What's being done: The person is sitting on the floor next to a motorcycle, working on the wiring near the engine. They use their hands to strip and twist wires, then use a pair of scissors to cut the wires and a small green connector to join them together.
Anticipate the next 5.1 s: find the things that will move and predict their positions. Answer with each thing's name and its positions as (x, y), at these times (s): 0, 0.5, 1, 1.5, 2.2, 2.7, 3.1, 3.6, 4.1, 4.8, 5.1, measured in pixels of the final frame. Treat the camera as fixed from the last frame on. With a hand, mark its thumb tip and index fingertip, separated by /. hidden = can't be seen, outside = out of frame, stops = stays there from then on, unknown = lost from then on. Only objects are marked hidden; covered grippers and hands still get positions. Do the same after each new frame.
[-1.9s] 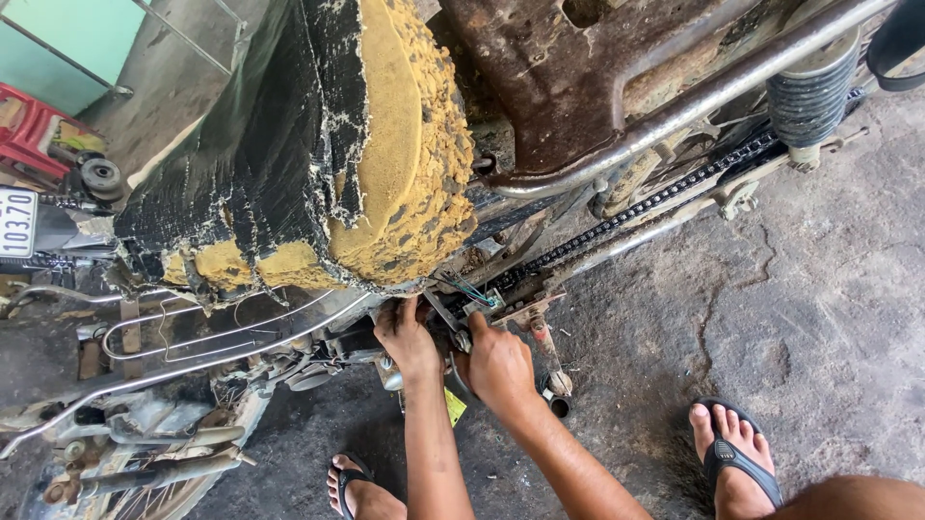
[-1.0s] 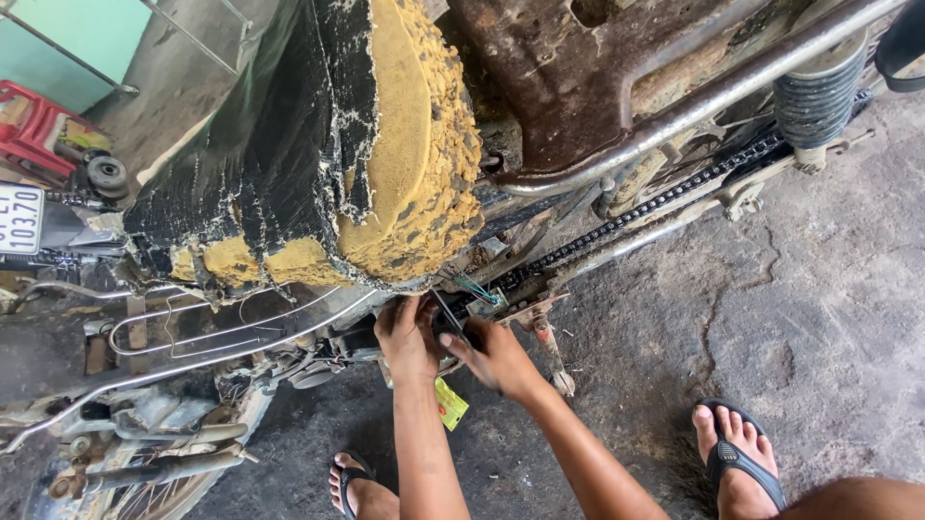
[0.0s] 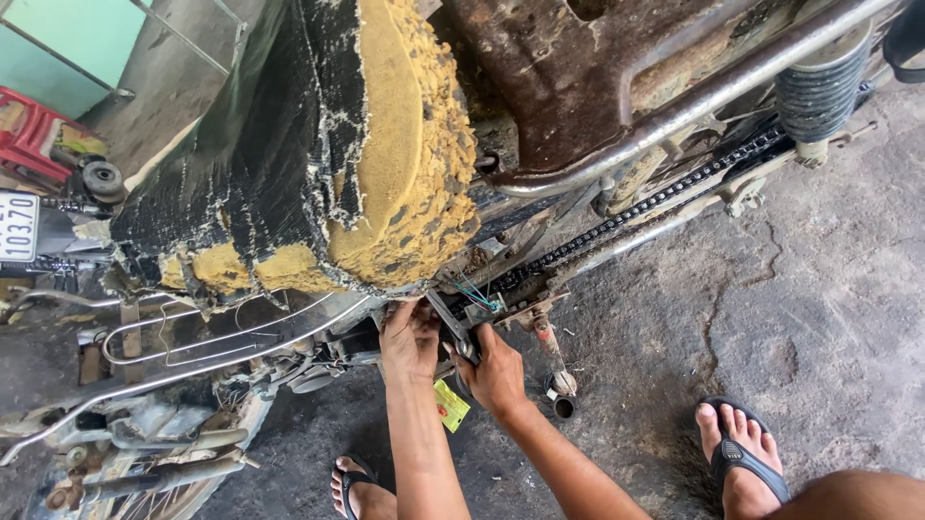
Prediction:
right hand: (454, 353)/(479, 340) (448, 360)/(468, 342) (450, 346)/(470, 332) (449, 339)/(470, 331) (452, 345)/(469, 328) (444, 333)/(464, 331) (449, 343)/(454, 335) (457, 341)/(457, 325) (451, 353)/(461, 335) (452, 349)/(468, 336) (455, 350)/(470, 338)

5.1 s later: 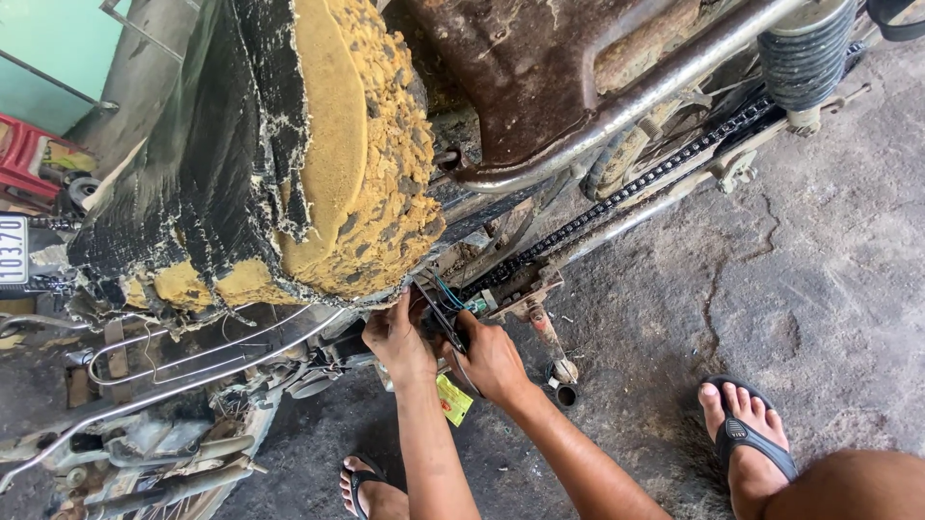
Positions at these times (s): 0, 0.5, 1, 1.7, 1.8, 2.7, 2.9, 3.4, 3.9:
right hand: (447, 345)/(463, 332) (450, 345)/(465, 332) (444, 346)/(454, 342) (443, 340)/(452, 335) (445, 352)/(455, 341) (435, 337)/(457, 339) (433, 336)/(455, 344) stops

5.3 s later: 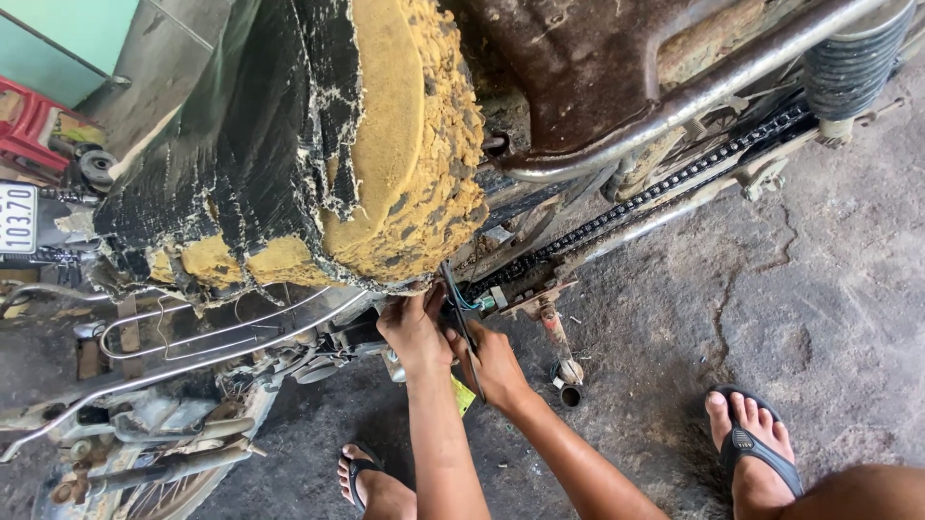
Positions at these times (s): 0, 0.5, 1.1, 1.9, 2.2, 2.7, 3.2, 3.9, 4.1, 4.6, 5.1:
metal scissors: (461, 321) (454, 329) (452, 328) (453, 327) (450, 330) (454, 330) (467, 314) (463, 336) (475, 360) (455, 351) (441, 348)
left hand: (418, 280)/(417, 278) (416, 283)/(411, 287) (416, 283)/(411, 280) (420, 281)/(408, 281) (418, 281)/(413, 268) (422, 280)/(415, 273) (421, 277)/(418, 268) (406, 287)/(409, 278) (410, 284)/(407, 282) (401, 283)/(402, 273) (399, 285)/(400, 282)
right hand: (451, 333)/(464, 344) (452, 341)/(459, 345) (448, 337)/(453, 364) (452, 340)/(459, 343) (449, 344)/(451, 354) (450, 341)/(463, 339) (458, 330)/(453, 353) (464, 360)/(471, 362) (463, 374)/(476, 375) (452, 341)/(474, 397) (423, 338)/(448, 373)

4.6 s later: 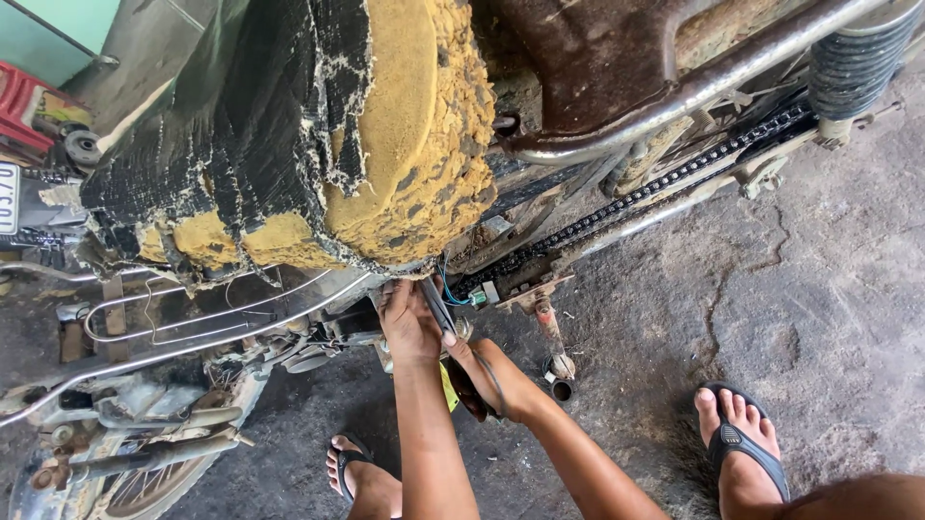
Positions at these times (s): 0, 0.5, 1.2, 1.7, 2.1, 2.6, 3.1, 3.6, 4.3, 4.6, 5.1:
metal scissors: (455, 344) (443, 341) (438, 325) (447, 315) (447, 315) (452, 310) stops
right hand: (453, 333)/(473, 391) (424, 330)/(447, 366) (440, 343)/(444, 342) (436, 329)/(461, 339) (451, 341)/(464, 335) (446, 339)/(469, 329) (448, 336)/(468, 326) (453, 338)/(467, 327) (440, 329)/(467, 325) (441, 330)/(466, 324) (449, 332)/(466, 322)

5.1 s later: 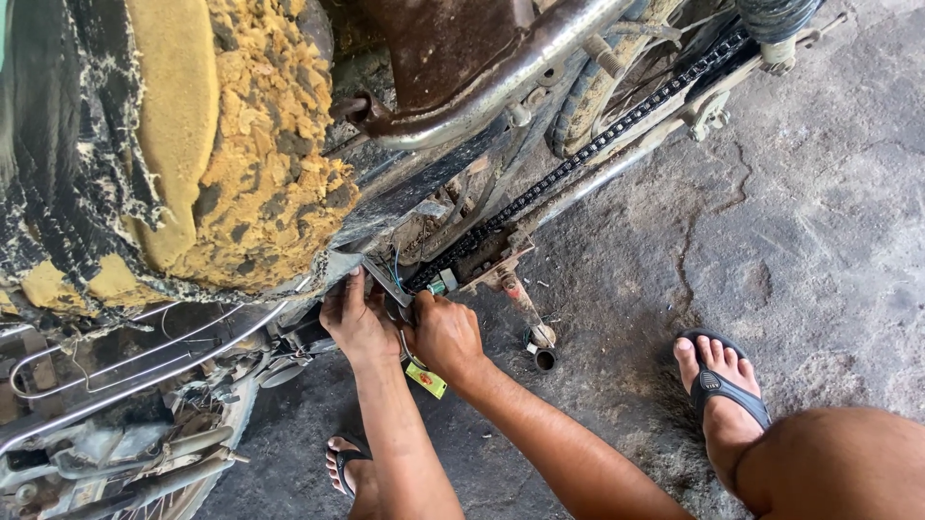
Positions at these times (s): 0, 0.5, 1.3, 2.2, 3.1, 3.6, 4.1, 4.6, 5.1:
metal scissors: (402, 300) (415, 304) (531, 408) (541, 411) stops
left hand: (355, 269)/(349, 262) (354, 269)/(351, 265) (362, 263)/(354, 258) (361, 266)/(359, 265) (373, 276)/(371, 262) (382, 275)/(380, 263) (367, 264)/(362, 266) (362, 258)/(359, 249) (357, 265)/(359, 259)
right hand: (407, 325)/(424, 312) (402, 322)/(437, 319) (536, 398)/(539, 385) (378, 279)/(381, 260) (405, 255)/(411, 246) (412, 260)/(417, 231) (406, 259)/(383, 246) (412, 255)/(382, 240) (380, 259)/(374, 251)

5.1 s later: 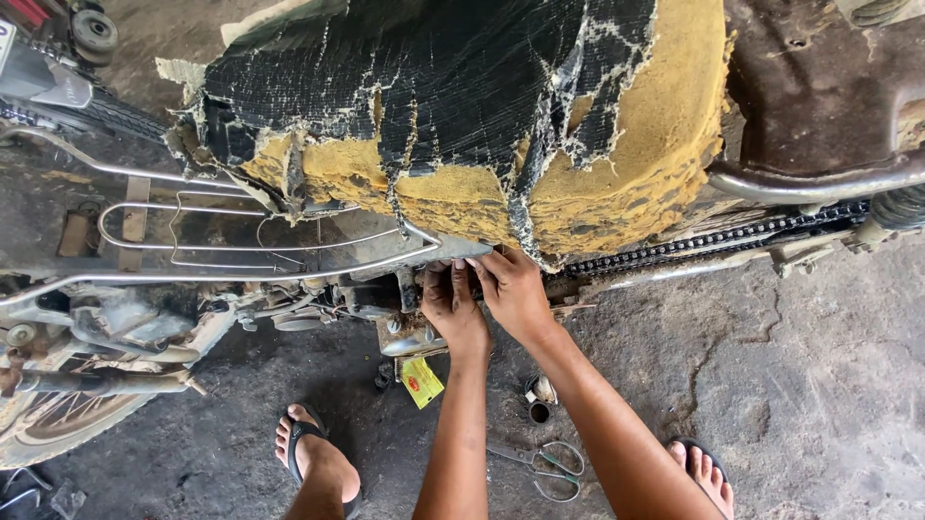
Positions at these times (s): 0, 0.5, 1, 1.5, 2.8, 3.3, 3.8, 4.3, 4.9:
right hand: (478, 265)/(474, 255) (477, 266)/(476, 260) (479, 266)/(475, 262) (478, 262)/(481, 268) (487, 266)/(476, 266) (485, 263)/(488, 270) (484, 259)/(484, 264) (486, 260)/(482, 265) (485, 260)/(478, 258)

